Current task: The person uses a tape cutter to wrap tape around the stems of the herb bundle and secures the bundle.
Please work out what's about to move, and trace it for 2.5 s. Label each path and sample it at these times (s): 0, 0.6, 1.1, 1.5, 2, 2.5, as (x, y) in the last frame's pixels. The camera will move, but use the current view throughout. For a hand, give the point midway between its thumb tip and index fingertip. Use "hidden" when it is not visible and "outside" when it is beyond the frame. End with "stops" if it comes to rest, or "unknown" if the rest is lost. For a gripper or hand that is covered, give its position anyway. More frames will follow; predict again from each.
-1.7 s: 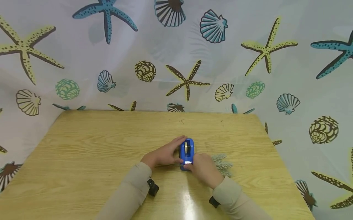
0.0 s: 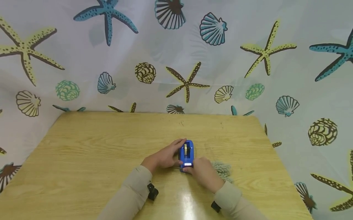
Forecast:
left hand: (176, 145) (171, 154) (172, 169) (173, 170) (174, 170) (176, 171)
right hand: (177, 162) (178, 163) (179, 169) (179, 169) (179, 169) (176, 170)

